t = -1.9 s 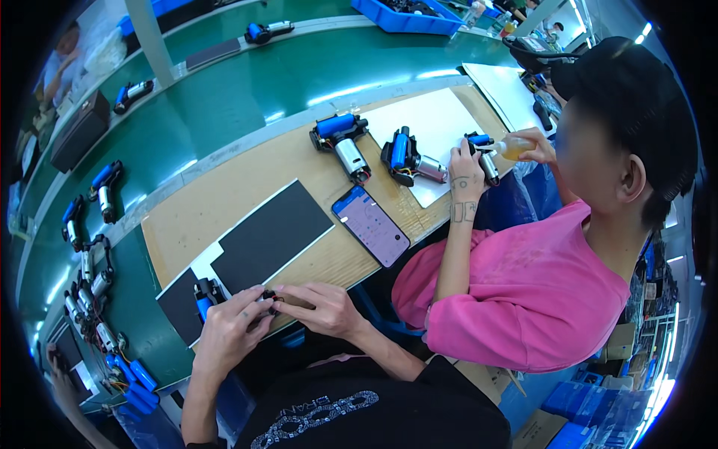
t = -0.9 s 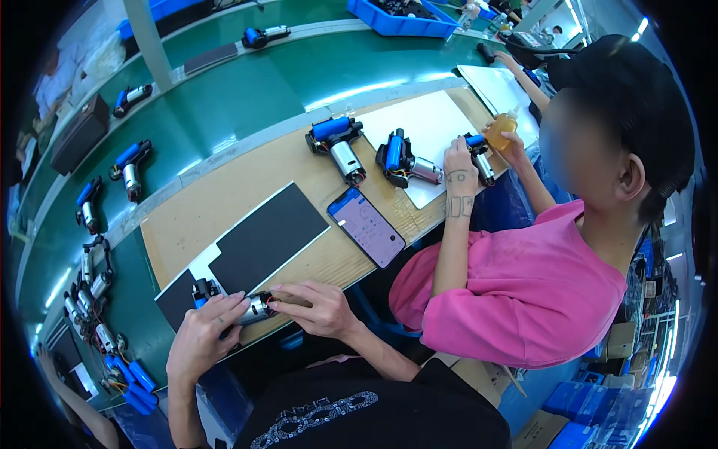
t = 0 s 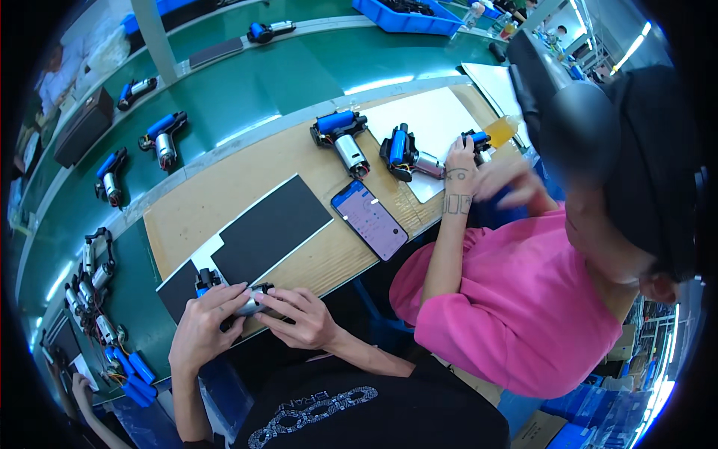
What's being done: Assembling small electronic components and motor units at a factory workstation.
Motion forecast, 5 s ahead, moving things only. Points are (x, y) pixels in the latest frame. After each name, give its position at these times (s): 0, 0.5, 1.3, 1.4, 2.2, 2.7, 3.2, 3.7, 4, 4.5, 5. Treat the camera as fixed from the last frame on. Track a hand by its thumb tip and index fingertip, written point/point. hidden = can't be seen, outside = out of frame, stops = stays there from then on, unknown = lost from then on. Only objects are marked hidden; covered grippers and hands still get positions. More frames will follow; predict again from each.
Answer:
motor unit with blue battery and black frame: (164, 137) (164, 137) (164, 137) (164, 137) (164, 137) (277, 83) (290, 81) (278, 117) (282, 126) (287, 121) (290, 121)
motor unit with blue battery and black frame: (110, 175) (110, 175) (110, 175) (110, 175) (110, 175) (194, 114) (216, 107) (208, 144) (223, 150) (228, 149) (233, 152)
left hand: (240, 318)/(248, 294) (245, 321)/(248, 299) (254, 320)/(250, 300) (255, 317)/(249, 297) (77, 218)/(93, 187) (221, 119)/(189, 96) (220, 115)/(206, 94) (214, 151)/(188, 132) (231, 160)/(199, 142) (238, 158)/(209, 139) (244, 162)/(215, 138)
right hand: (272, 321)/(262, 313) (271, 323)/(261, 315) (284, 319)/(275, 313) (283, 316)/(274, 311) (255, 277)/(249, 269) (252, 113)/(274, 84) (278, 100)/(289, 82) (268, 133)/(276, 118) (267, 145)/(278, 125) (279, 139)/(289, 120) (277, 155)/(293, 121)

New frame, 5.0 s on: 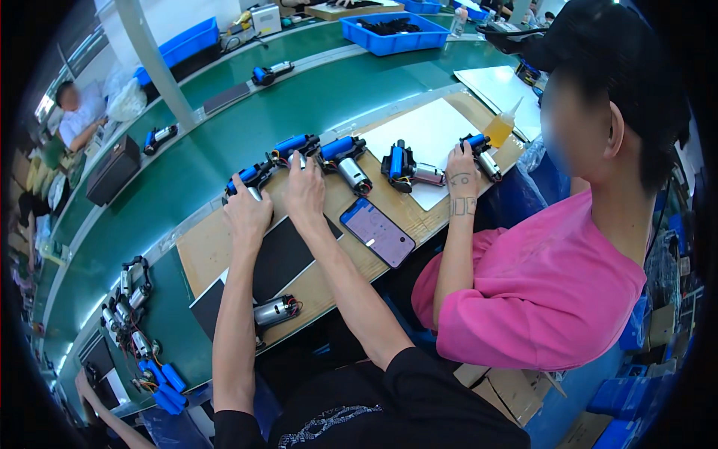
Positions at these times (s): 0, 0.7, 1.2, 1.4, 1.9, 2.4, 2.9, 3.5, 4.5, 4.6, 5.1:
motor unit with blue battery and black frame: (296, 150) (286, 161) stops
motor unit with blue battery and black frame: (250, 183) (240, 194) stops
left hand: (260, 191)/(232, 172) (249, 299)/(246, 277) (287, 322)/(279, 306) (289, 322)/(279, 307) (286, 320)/(279, 302) (286, 325)/(279, 306) (261, 327)/(262, 308) (259, 331)/(258, 309) (175, 328)/(158, 294) (172, 321)/(154, 285) (177, 323)/(161, 288)
right hand: (290, 182)/(299, 150) (301, 284)/(291, 274) (317, 310)/(299, 303) (316, 310)/(299, 301) (314, 312)/(298, 304) (309, 313)/(299, 305) (300, 329)/(284, 322) (294, 330)/(283, 320) (282, 330)/(272, 309) (285, 320)/(276, 299) (288, 323)/(279, 302)

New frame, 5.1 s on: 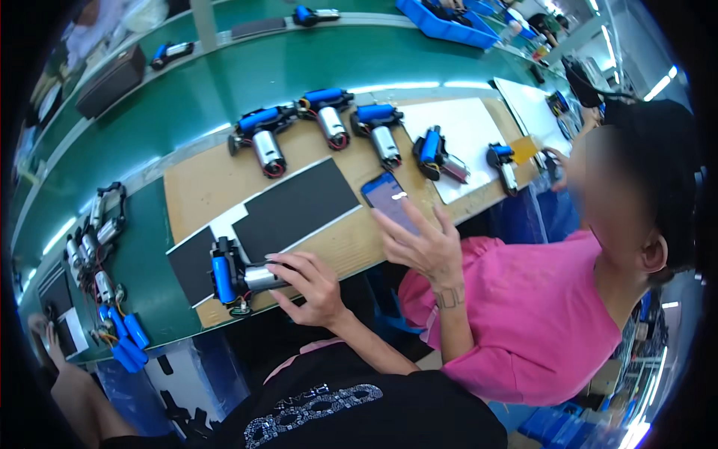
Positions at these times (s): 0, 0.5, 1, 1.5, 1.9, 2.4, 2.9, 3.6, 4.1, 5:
motor unit with blue battery and black frame: (241, 277) (242, 270) (234, 277) (237, 268) (234, 272) (237, 277) (234, 277) (260, 230) (258, 235) (252, 237)
left hand: (159, 285)/(144, 235) (157, 280)/(144, 228) (156, 284)/(143, 236) (142, 280)/(130, 230) (145, 283)/(133, 235) (148, 285)/(138, 238) (207, 304)/(183, 277) (244, 271)/(222, 234) (245, 277)/(223, 240) (259, 276)/(255, 243)
right hand: (276, 288)/(273, 264) (279, 280)/(273, 257) (269, 288)/(265, 263) (273, 279)/(266, 255) (270, 283)/(264, 258) (275, 293)/(260, 259) (264, 291)/(249, 257) (277, 262)/(286, 230) (274, 265)/(280, 233) (278, 269)/(282, 241)

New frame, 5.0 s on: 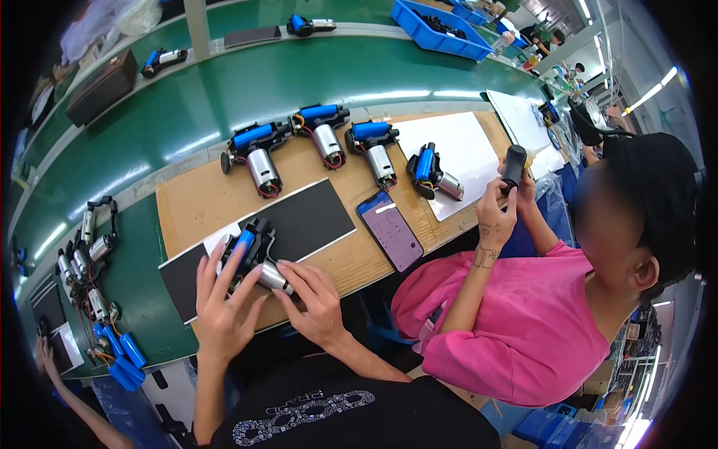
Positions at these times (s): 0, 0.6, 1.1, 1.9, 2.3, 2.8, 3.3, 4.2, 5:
motor unit with blue battery and black frame: (254, 259) (258, 259) (266, 254) (261, 258) (259, 257) (258, 258) (262, 257) (397, 112) (388, 113)
left hand: (261, 298)/(258, 268) (264, 292)/(275, 269) (254, 282)/(270, 268) (232, 293)/(212, 252) (247, 293)/(223, 264) (247, 292)/(222, 263) (252, 289)/(227, 262) (240, 298)/(235, 276) (208, 327)/(215, 316)
right hand: (279, 291)/(284, 263) (287, 297)/(292, 270) (296, 299)/(301, 271) (288, 303)/(294, 265) (278, 291)/(282, 257) (279, 291)/(282, 258) (281, 287)/(284, 258) (395, 130)/(415, 123) (356, 116)/(366, 94)

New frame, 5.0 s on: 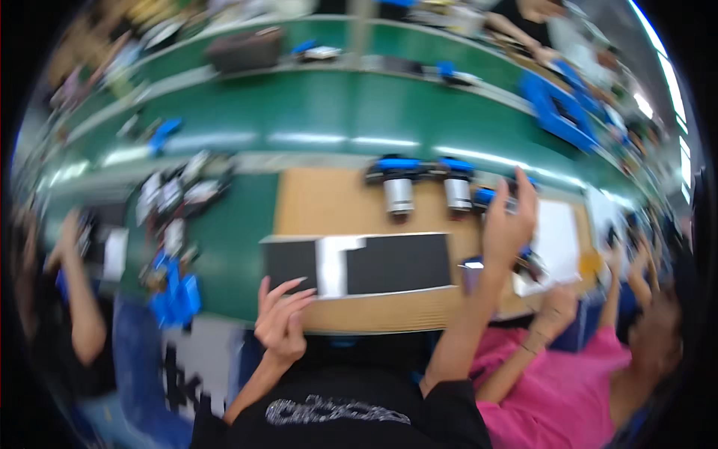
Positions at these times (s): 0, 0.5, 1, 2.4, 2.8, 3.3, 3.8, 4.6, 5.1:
motor unit with blue battery and black frame: (518, 191) (580, 278) stops
silver motor wired to round board and blue battery: (187, 254) (187, 254) (223, 249) (349, 274) (361, 281) (354, 284) (353, 293) (364, 296) (376, 298)
pair of silver motors wired to blue batteries: (151, 132) (151, 132) (151, 132) (151, 132) (151, 132) (151, 132) (151, 132) (293, 113) (313, 108)
small black foam pad: hidden hidden hidden (361, 244) (364, 258) (352, 250) (363, 254) (414, 287) (412, 287)
left hand: (296, 309)/(307, 302) (214, 298)/(196, 292) (237, 263)/(232, 261) (259, 214)/(280, 202) (285, 261)/(298, 248) (293, 263)/(300, 255) (305, 265)/(314, 258) (305, 132)/(336, 101) (328, 121)/(345, 104)
right hand: (500, 186)/(512, 170) (332, 288)/(322, 278) (292, 305)/(285, 281) (389, 304)/(390, 282) (382, 262)/(372, 247) (358, 261)/(356, 246) (361, 262)/(362, 246) (409, 294)/(418, 292) (407, 292)/(418, 290)

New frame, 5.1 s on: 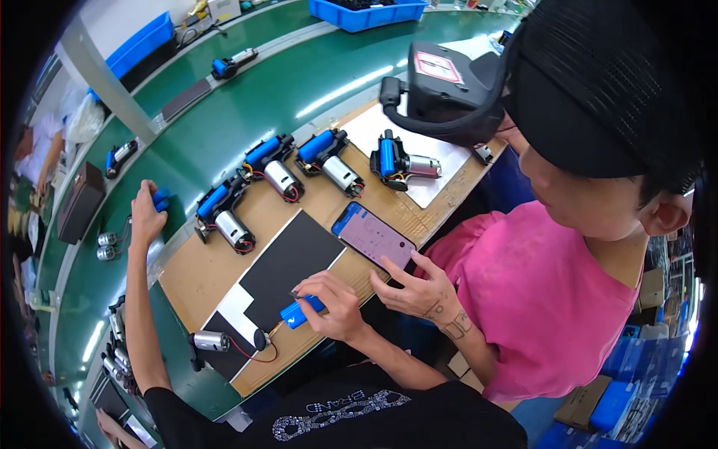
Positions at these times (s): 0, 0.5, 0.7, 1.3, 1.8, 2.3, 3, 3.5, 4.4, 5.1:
pair of silver motors wired to blue batteries: (135, 220) (137, 211) (127, 217) (91, 277) (114, 332) (162, 368) (163, 369) (159, 362) (147, 348) (171, 374)
left hand: (158, 211)/(157, 186) (159, 199)/(164, 178) (115, 227)/(107, 203) (66, 316)/(52, 296) (111, 394)/(83, 374) (189, 406)/(174, 401) (190, 399)/(176, 391) (156, 365)/(137, 354) (130, 280)/(119, 278) (144, 318)/(132, 301)
right hand: (299, 298)/(302, 293) (299, 293)/(301, 288) (300, 291)/(303, 287) (301, 286)/(304, 281) (304, 284)/(307, 280) (297, 289)/(299, 284) (293, 291)/(297, 287) unknown

